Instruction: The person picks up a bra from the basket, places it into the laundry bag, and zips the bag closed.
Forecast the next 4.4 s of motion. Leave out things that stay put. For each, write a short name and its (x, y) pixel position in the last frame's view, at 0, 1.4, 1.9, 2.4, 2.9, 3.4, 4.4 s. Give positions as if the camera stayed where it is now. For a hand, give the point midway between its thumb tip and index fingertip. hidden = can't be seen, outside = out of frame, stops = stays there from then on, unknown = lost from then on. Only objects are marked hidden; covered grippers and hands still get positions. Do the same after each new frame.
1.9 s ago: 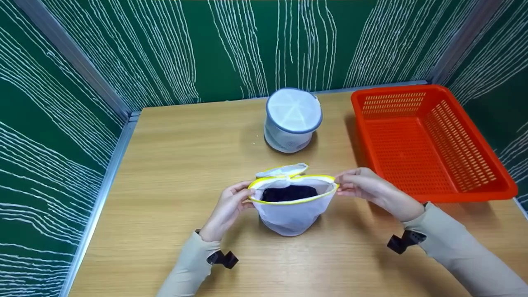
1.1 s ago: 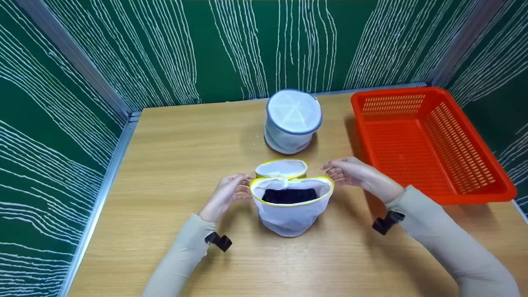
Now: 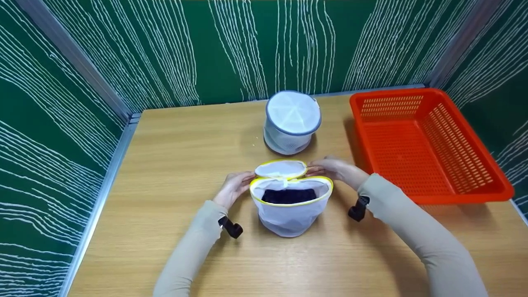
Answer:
left hand: (266, 172) (263, 163) (260, 160) (262, 162) (265, 174) (271, 186) (265, 187)
right hand: (317, 166) (318, 162) (319, 154) (326, 153) (327, 158) (332, 166) (330, 166)

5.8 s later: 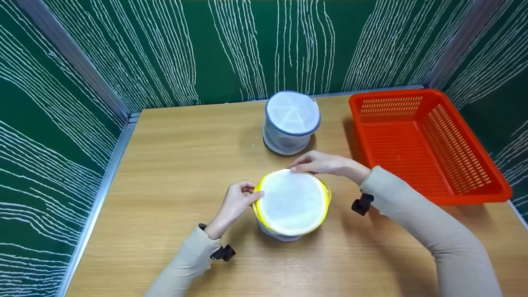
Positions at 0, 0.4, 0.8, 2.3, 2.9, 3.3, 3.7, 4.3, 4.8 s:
white mesh laundry bag with yellow zipper: (291, 205) (293, 207) (292, 210) (293, 218) (297, 213) (299, 212) (301, 207) stops
left hand: (272, 189) (275, 192) (279, 199) (290, 193) (285, 192) (284, 193) (281, 196) (281, 203) (279, 195)
right hand: (301, 168) (303, 176) (304, 179) (308, 190) (314, 184) (316, 180) (319, 175) (322, 173) (310, 173)

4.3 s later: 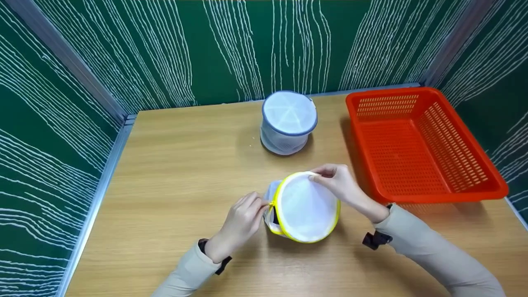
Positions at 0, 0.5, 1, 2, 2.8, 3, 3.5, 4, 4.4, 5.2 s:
white mesh laundry bag with yellow zipper: (302, 207) (300, 206) (299, 202) (298, 212) (301, 201) (301, 200) (301, 198) (302, 198) (299, 197) (294, 198)
left hand: (279, 204) (277, 196) (275, 183) (279, 187) (273, 201) (273, 205) (275, 211) (278, 214) (275, 208) (269, 192)
right hand: (320, 174) (308, 173) (292, 174) (293, 182) (309, 167) (311, 166) (316, 164) (320, 165) (319, 166) (291, 170)

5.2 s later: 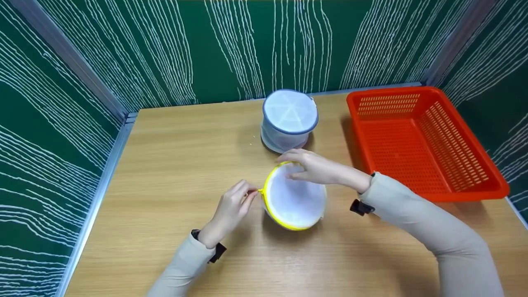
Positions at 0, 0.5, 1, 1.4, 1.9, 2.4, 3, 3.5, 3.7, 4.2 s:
left hand: (269, 191) (270, 181) (275, 179) (278, 182) (279, 190) (278, 197) (278, 202) (279, 207) stops
right hand: (291, 169) (284, 173) (286, 175) (291, 178) (301, 175) (308, 172) (316, 168) (323, 165) stops

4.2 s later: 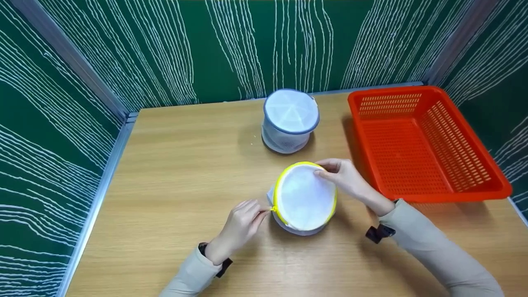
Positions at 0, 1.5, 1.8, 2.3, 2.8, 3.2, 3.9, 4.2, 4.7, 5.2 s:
white mesh laundry bag with yellow zipper: (303, 199) (305, 212) (306, 219) (307, 213) (307, 211) (307, 211) (301, 210) (300, 210) (297, 204) (295, 189)
left hand: (280, 210) (279, 203) (279, 203) (280, 205) (282, 210) (282, 207) (279, 205) (279, 209) (275, 197) (273, 175)
right hand: (324, 167) (293, 186) (297, 187) (305, 177) (308, 174) (308, 174) (338, 181) (337, 192) (331, 183) (328, 163)

